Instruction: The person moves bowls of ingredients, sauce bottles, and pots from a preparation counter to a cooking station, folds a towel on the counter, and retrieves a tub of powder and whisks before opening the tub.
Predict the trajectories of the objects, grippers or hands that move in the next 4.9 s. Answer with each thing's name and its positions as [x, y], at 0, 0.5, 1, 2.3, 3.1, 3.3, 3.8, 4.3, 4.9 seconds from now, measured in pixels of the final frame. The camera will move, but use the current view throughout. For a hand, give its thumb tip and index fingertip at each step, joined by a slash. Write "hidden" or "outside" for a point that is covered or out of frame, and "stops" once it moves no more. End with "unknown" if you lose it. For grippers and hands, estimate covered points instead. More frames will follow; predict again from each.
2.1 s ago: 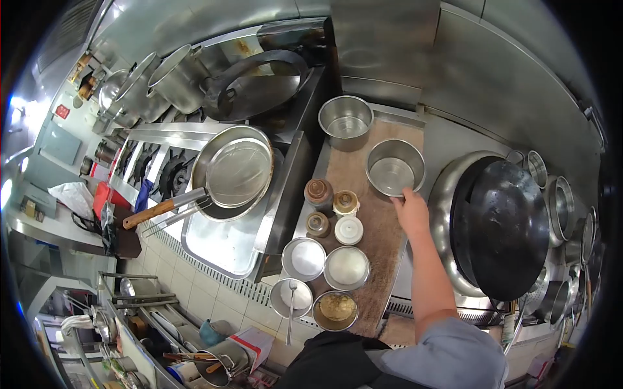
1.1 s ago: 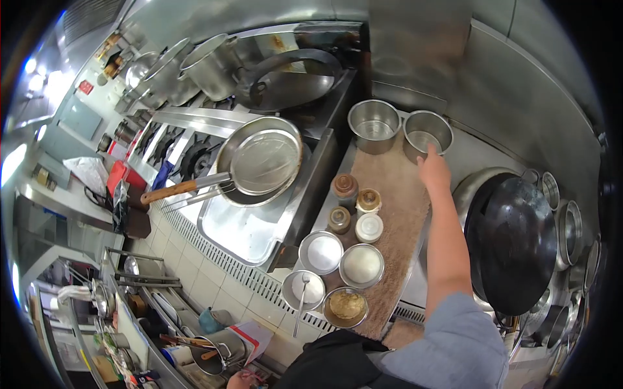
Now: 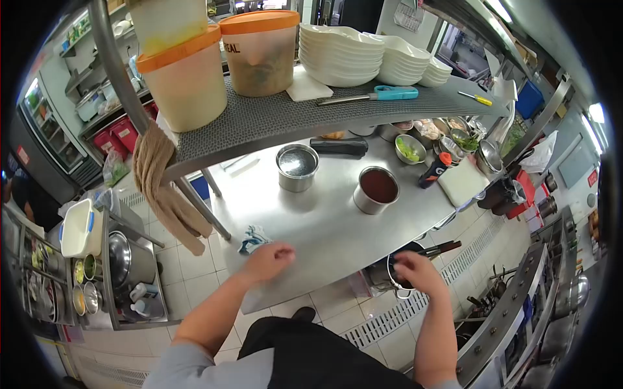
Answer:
steel pot of dark sauce: [297, 167] [298, 173] [298, 173] [413, 247] outside outside hidden hidden outside
steel pot of red sauce: [376, 190] [376, 189] [377, 190] [459, 328] hidden hidden hidden hidden outside
left hand: [291, 256]/[291, 251] [278, 156]/[276, 160] [279, 166]/[280, 168] [396, 237]/[395, 236] [506, 388]/[503, 388] outside unknown
right hand: [396, 268]/[397, 260] [390, 201]/[390, 203] [388, 201]/[388, 201] [462, 351]/[463, 351] unknown

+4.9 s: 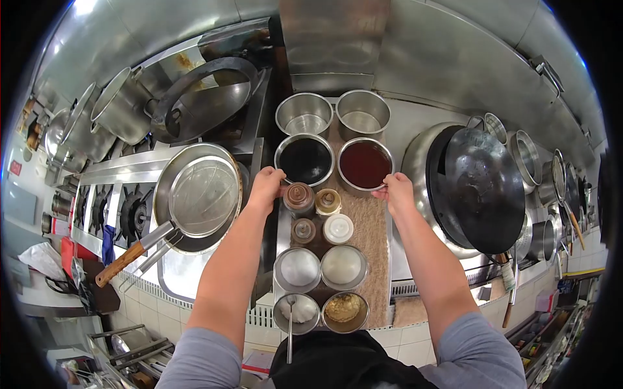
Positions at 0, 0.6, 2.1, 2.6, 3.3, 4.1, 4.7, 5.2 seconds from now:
steel pot of red sauce: [365, 166] [364, 165] [365, 168] [365, 168] [365, 168] [364, 167] [367, 173] [372, 195]
left hand: [284, 173]/[282, 174] [288, 179]/[285, 183] [286, 307]/[288, 300] [302, 301]/[299, 291] [301, 243]/[280, 216] [276, 312]/[269, 297] [280, 327]/[273, 312] [286, 321]/[281, 307]
right hand: [385, 177]/[387, 179] [384, 177]/[384, 178] [364, 239]/[369, 231] [329, 248]/[339, 212] [328, 239]/[339, 214] [386, 176]/[385, 180] [385, 184]/[385, 183] [390, 210]/[392, 209]

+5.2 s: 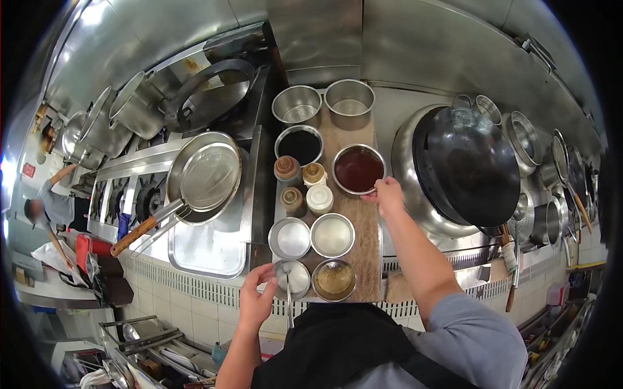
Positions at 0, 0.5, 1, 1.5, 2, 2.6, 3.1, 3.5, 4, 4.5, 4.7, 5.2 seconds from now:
steel pot of dark sauce: [299, 146] [299, 146] [299, 146] [298, 147] [300, 146] [309, 145] [313, 144] stops
left hand: [273, 278]/[270, 265] [277, 276]/[274, 262] [274, 274]/[271, 262] [269, 276]/[267, 264] [263, 278]/[260, 266] [267, 279]/[263, 267] [272, 276]/[268, 264] [274, 276]/[270, 263] [274, 304]/[267, 293] [278, 359]/[267, 350] [283, 368]/[273, 358] outside
right hand: [375, 183]/[377, 182] [371, 188]/[373, 188] [376, 189]/[380, 192] [319, 136]/[324, 134] [319, 139]/[323, 139] [328, 137]/[330, 137] [332, 135]/[335, 137] [345, 111]/[354, 116] [345, 112]/[353, 119] [367, 122]/[362, 126] [367, 142]/[357, 143] outside

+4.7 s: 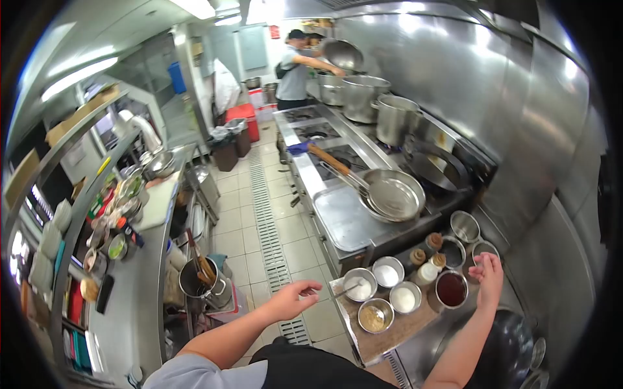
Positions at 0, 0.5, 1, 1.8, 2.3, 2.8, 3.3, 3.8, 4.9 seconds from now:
white towel with blue stripes: [134, 375] [134, 375] [134, 375] [134, 375] [134, 375] [199, 365] [207, 347] [196, 354] [157, 326]
left hand: [316, 296]/[319, 287] [193, 332]/[193, 320] unknown
right hand: [486, 255]/[482, 254] [274, 318]/[254, 303] [197, 363]/[199, 351] unknown

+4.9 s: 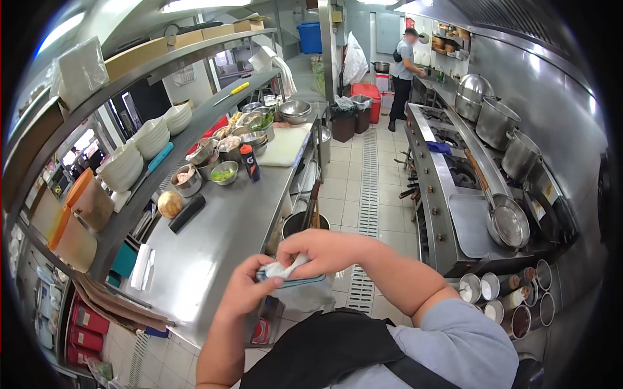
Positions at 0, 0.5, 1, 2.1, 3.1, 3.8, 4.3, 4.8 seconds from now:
white towel with blue stripes: [289, 272] [275, 243] [295, 221] [234, 264] [218, 281] [222, 286] [225, 284] [215, 280]
left hand: [281, 282]/[275, 265] [210, 209]/[200, 211] [257, 299]/[259, 299] [179, 294]/[178, 282] [188, 292]/[177, 289] [165, 285]/[164, 284] [165, 287]/[162, 286] [178, 296]/[178, 292]
right hand: [295, 276]/[290, 264] [338, 194]/[331, 190] [339, 238]/[338, 235] [244, 192]/[242, 192] [216, 258]/[208, 253] [195, 242]/[194, 239] [188, 231]/[184, 227] [210, 239]/[207, 238]

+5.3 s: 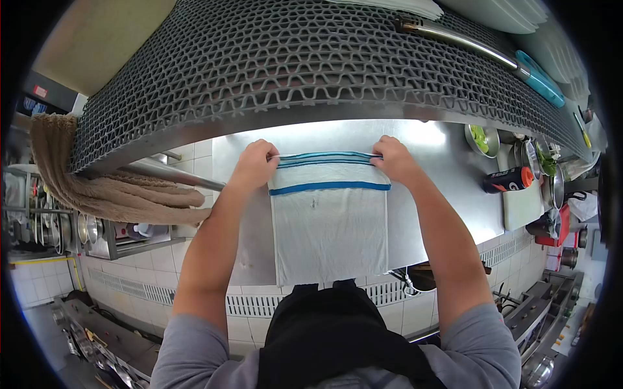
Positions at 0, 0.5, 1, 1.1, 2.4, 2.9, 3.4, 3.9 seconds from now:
white towel with blue stripes: [329, 216] [330, 210] [329, 213] [329, 214] [332, 194] [329, 179] [329, 217] [330, 207]
left hand: [277, 157]/[274, 153] [276, 143]/[274, 143] [276, 269]/[278, 256] [277, 291]/[280, 278] [265, 184]/[265, 183] [268, 165]/[267, 166] [269, 287]/[271, 283] [262, 219]/[262, 215]
right hand: [374, 158]/[377, 152] [376, 149]/[385, 147] [384, 260]/[385, 244] [384, 277]/[380, 264] [399, 166]/[395, 162] [399, 160]/[402, 164] [394, 282]/[395, 282] [400, 205]/[403, 207]

